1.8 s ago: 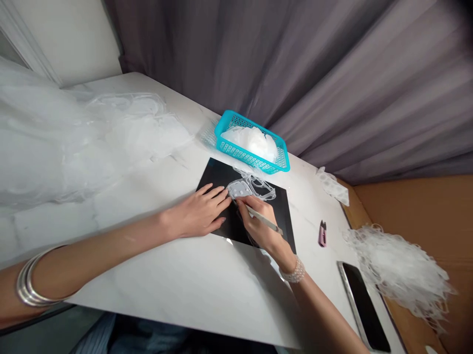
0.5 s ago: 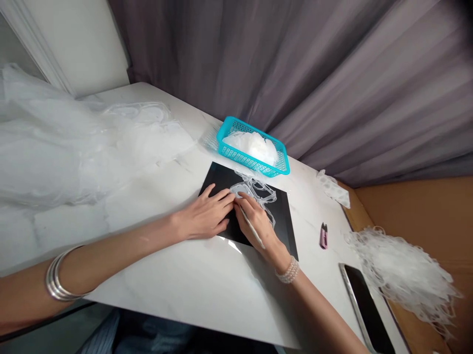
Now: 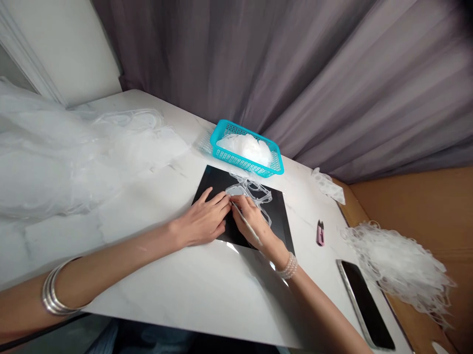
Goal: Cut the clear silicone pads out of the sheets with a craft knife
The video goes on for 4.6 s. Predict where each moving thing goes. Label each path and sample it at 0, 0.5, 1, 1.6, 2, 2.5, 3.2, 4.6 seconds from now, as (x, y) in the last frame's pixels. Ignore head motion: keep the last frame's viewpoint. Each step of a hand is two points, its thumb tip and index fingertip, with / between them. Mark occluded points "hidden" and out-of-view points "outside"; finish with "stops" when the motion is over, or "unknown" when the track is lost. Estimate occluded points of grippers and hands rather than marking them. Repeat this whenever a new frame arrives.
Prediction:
white craft knife: (248, 224) (251, 227) (341, 210) (322, 211) (277, 195) (295, 200) (310, 204) (335, 203)
clear silicone pad: (237, 192) (237, 192) (285, 189) (240, 201) (232, 204) (221, 190) (242, 203) (232, 198)
stringy silicone sheet remnant: (255, 191) (255, 191) (251, 190) (257, 187) (247, 177) (253, 186) stops
left hand: (225, 218)/(231, 206) (224, 220)/(230, 202) (224, 217)/(232, 203) (250, 197)/(248, 197) (249, 194)/(243, 199) (233, 176)/(229, 179) (247, 184)/(253, 185) (240, 189)/(246, 189)
right hand: (234, 206)/(227, 200) (239, 203)/(228, 200) (314, 194)/(317, 188) (292, 178)/(269, 189) (249, 188)/(262, 187) (269, 188)/(284, 193) (267, 194)/(285, 198) (306, 172)/(299, 188)

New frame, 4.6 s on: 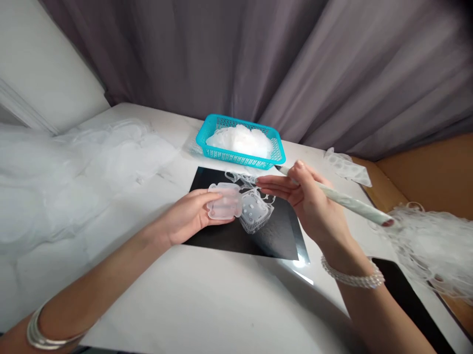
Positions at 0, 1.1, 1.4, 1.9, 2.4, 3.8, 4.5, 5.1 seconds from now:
white craft knife: (338, 198) (352, 186) (352, 185) (365, 182) (354, 187) (275, 249) (275, 270) (278, 269)
clear silicone pad: (224, 202) (236, 176) (236, 180) (227, 140) hidden hidden hidden hidden
left hand: (225, 192)/(236, 191) (232, 175)/(242, 164) (239, 187)/(238, 179) (219, 128)/(221, 138) (234, 181)/(240, 168) (234, 248)/(239, 227) (231, 246)/(240, 234) (235, 246)/(241, 232)
right hand: (294, 162)/(292, 182) (308, 159)/(290, 162) (310, 157)/(292, 160) (321, 153)/(298, 157) (309, 164)/(294, 164) (245, 228)/(240, 230) (249, 238)/(241, 240) (250, 237)/(242, 236)

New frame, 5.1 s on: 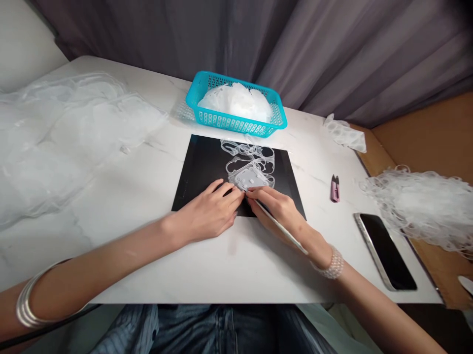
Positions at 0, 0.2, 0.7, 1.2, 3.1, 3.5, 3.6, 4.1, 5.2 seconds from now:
white craft knife: (279, 225) (281, 218) (279, 221) (267, 235) (285, 207) (315, 194) (318, 192) (353, 218) (343, 219)
clear silicone pad: (251, 178) (251, 178) (251, 178) (251, 178) (234, 195) (243, 194) (247, 196) (249, 203) (253, 184)
stringy silicone sheet remnant: (250, 156) (250, 156) (250, 156) (250, 156) (260, 156) (267, 165) (269, 160) stops
left hand: (236, 209)/(241, 197) (234, 210)/(242, 198) (230, 211)/(243, 200) (233, 217)/(246, 202) (252, 184)/(247, 196) (267, 183)/(264, 188) (269, 182)/(267, 185) (269, 181)/(271, 177) (248, 166)/(264, 176)
right hand: (251, 199)/(243, 200) (253, 197)/(245, 197) (252, 195)/(243, 193) (244, 199)/(233, 190) (267, 185)/(276, 193) (292, 176)/(305, 183) (294, 174)/(311, 183) (281, 187)/(311, 198) (291, 181)/(313, 202)

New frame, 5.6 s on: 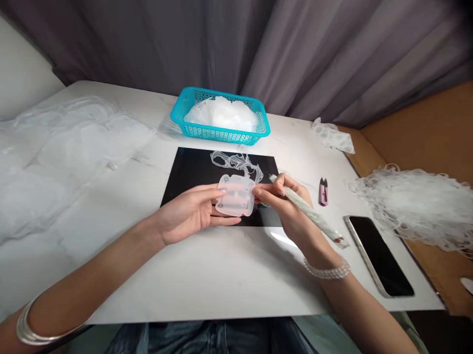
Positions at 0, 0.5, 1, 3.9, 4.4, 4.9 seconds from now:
white craft knife: (307, 210) (320, 196) (283, 202) hidden hidden (17, 62)
clear silicone pad: (235, 196) (199, 144) (205, 93) stops
stringy silicone sheet remnant: (240, 165) (240, 165) (252, 181) hidden hidden hidden
left hand: (229, 188)/(245, 188) (205, 137)/(207, 126) (209, 120)/(209, 92) (5, 110)/(1, 92) outside unknown
right hand: (258, 187)/(281, 196) (293, 166)/(299, 184) (267, 189)/(282, 187) unknown

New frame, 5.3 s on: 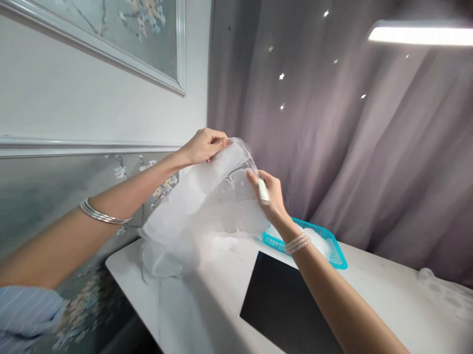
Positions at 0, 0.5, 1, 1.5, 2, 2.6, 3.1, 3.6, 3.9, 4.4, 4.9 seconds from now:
white craft knife: (263, 191) (332, 198) (456, 293) outside (416, 273) outside hidden (417, 295) (392, 324) outside outside
silicone sheet of eight pads: (225, 197) (343, 263) (353, 321) outside outside (439, 333) outside (297, 297) (302, 311) (297, 314) (291, 323)
bunch of translucent silicone sheets: (196, 195) (296, 227) (308, 335) (291, 329) (296, 346) (246, 283) (220, 259) (203, 244) stops
clear silicone pad: hidden hidden hidden hidden hidden hidden hidden hidden hidden (354, 313) (343, 304)
left hand: (234, 142)/(220, 153) (303, 184)/(299, 199) (347, 224)/(332, 245) (355, 237)/(340, 254) (397, 306)/(373, 321) (264, 259)/(248, 263) unknown
right hand: (246, 171)/(246, 178) (292, 176)/(315, 198) (387, 217)/(411, 258) (366, 254)/(409, 285) (378, 239)/(376, 257) outside outside (365, 263)/(373, 285) (370, 294)/(374, 312) outside (420, 320)/(398, 327)

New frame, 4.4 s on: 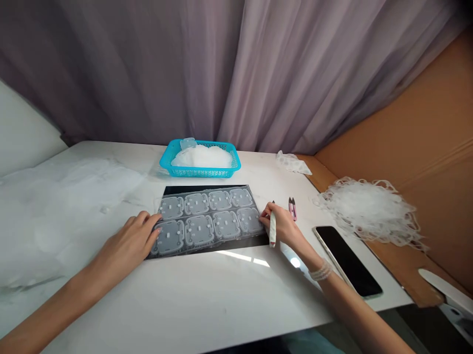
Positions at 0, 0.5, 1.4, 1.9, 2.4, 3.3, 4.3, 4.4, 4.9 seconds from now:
white craft knife: (273, 227) (292, 199) (241, 199) (244, 204) (233, 212) (299, 179) (258, 210) (261, 204) (274, 200)
silicone sheet of eight pads: (207, 218) (202, 227) (192, 247) (192, 247) (192, 247) (192, 235) (195, 226) stops
clear silicone pad: (240, 198) (234, 196) (222, 193) (222, 193) (222, 193) (258, 188) (232, 202) (230, 199) (225, 198)
right hand: (261, 218)/(271, 218) (271, 183)/(262, 192) (222, 195)/(222, 201) (224, 201)/(225, 209) (220, 201)/(216, 202) (278, 175)/(274, 179) (247, 194)/(256, 198) (253, 192)/(261, 197) (256, 191)/(267, 193)

